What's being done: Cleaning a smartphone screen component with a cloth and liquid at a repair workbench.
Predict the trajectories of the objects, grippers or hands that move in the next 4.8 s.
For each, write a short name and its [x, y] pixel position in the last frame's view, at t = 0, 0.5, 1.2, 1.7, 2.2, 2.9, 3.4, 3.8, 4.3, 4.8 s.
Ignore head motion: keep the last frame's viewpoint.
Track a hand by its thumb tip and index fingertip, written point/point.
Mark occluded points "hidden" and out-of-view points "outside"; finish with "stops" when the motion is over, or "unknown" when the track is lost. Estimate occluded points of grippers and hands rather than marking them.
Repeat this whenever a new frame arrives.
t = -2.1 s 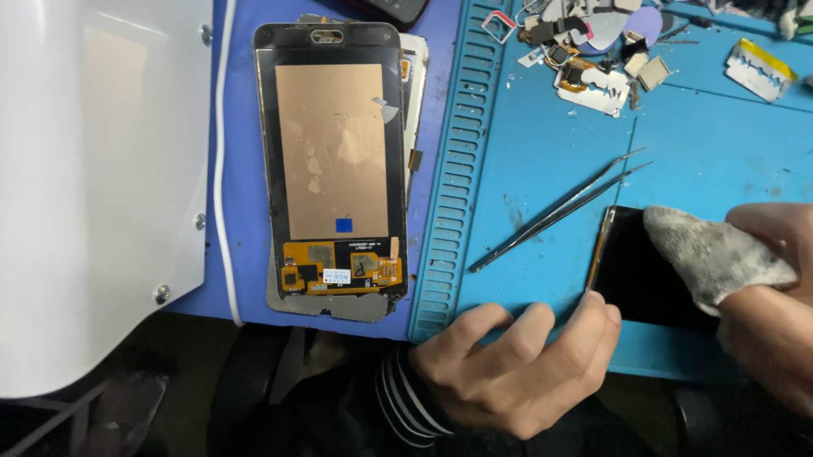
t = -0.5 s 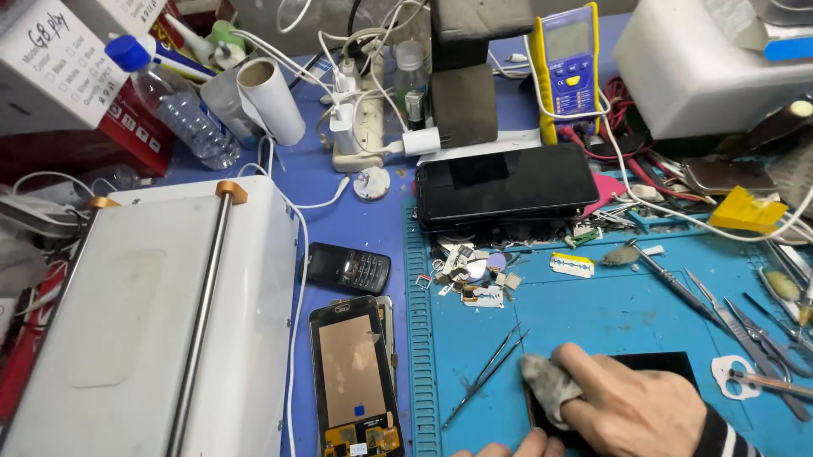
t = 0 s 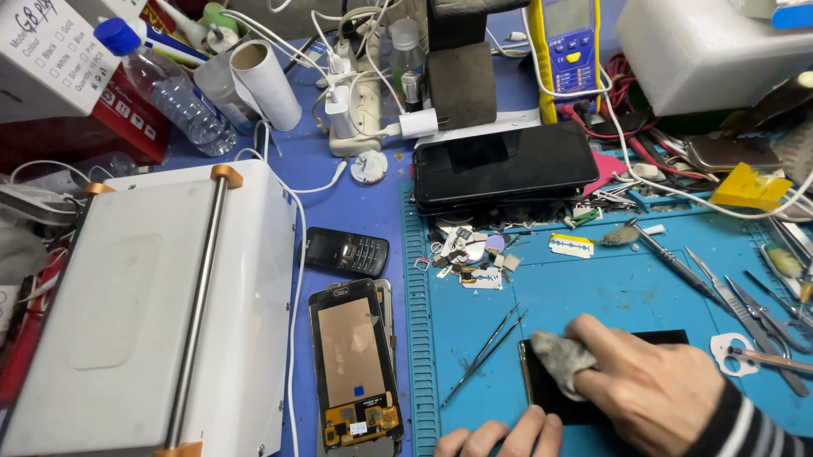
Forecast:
stained grey-white cleaning cloth: [563, 361] [567, 383] [557, 361] [607, 369] [588, 383] [654, 386] [646, 378] [612, 375] [634, 378] [628, 377]
left hand: [547, 426]/[558, 414] [547, 429]/[561, 419] [547, 431]/[561, 422] [546, 439]/[561, 428] stops
right hand: [600, 390]/[598, 388] [608, 404]/[600, 404] [595, 398]/[594, 395] [634, 405]/[623, 404] [633, 404]/[623, 402] [722, 424]/[662, 397] [669, 399]/[654, 396] [673, 404]/[646, 399] [686, 406]/[663, 404] [682, 405]/[650, 392]

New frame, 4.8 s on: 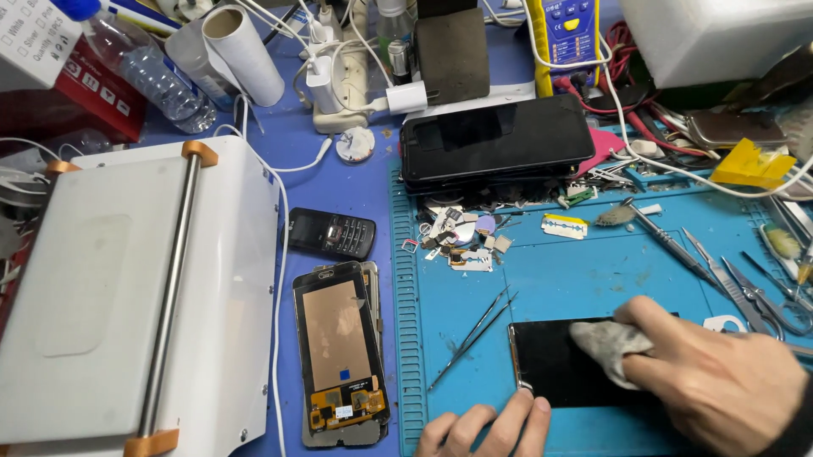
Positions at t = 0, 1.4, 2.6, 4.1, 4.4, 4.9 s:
stained grey-white cleaning cloth: [611, 347] [589, 354] [649, 379] [652, 366] [660, 370] [651, 376]
left hand: [533, 407]/[543, 399] [538, 419]/[549, 408] [537, 427]/[542, 422] stops
right hand: [662, 372]/[632, 360] [641, 378]/[630, 375] [693, 413]/[640, 384] [664, 393]/[651, 369] [683, 399]/[653, 365] [677, 398]/[652, 377]

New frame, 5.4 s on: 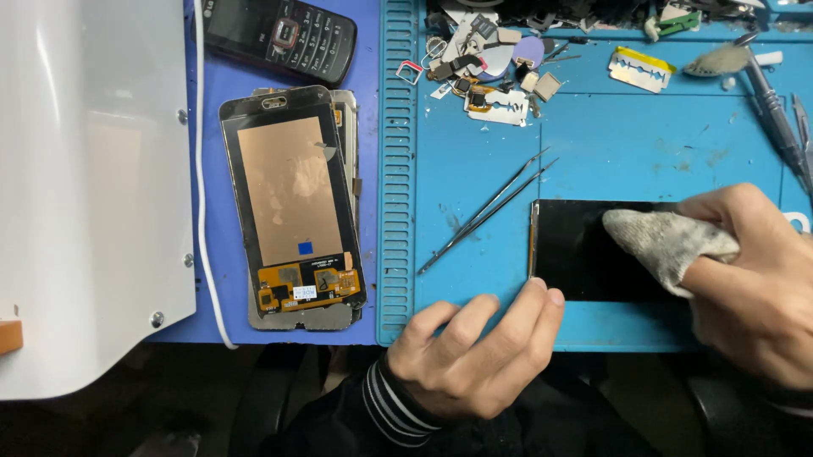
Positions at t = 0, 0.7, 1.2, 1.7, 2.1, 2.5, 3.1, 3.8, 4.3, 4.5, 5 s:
stained grey-white cleaning cloth: [668, 245] [669, 239] [672, 247] [675, 245] [655, 235] [656, 237] [668, 248] stops
right hand: [673, 273]/[669, 230] [675, 266]/[649, 241] [664, 262]/[653, 235] [670, 268]/[680, 225] [678, 266]/[645, 229] [696, 284]/[643, 247] [653, 265]/[672, 229] [663, 273]/[659, 236] [667, 283]/[660, 248] [680, 281]/[644, 244] [669, 274]/[669, 235]

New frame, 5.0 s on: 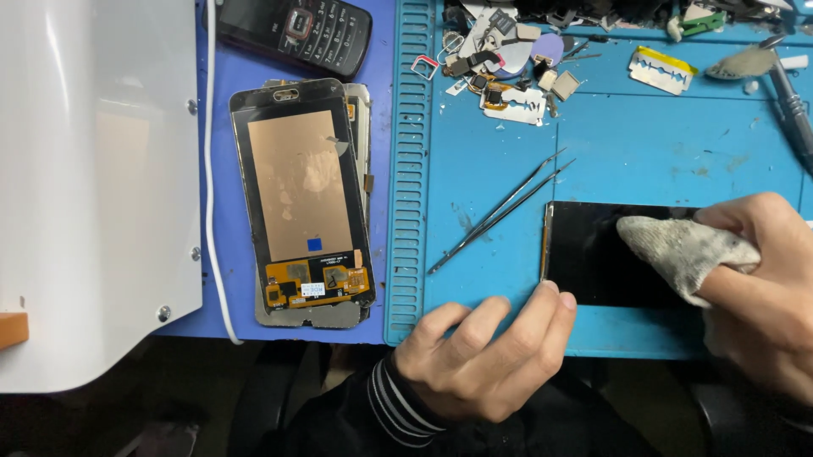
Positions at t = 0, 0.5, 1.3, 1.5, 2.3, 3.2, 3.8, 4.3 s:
stained grey-white cleaning cloth: [686, 253] [686, 256] [700, 255] [699, 252] [695, 251] [672, 239] [695, 260] [654, 250]
right hand: [682, 278]/[684, 239] [686, 281]/[682, 242] [693, 271]/[685, 271] [691, 272]/[681, 264] [677, 264]/[701, 237] [684, 269]/[669, 234] [693, 284]/[700, 245] [706, 292]/[662, 263]

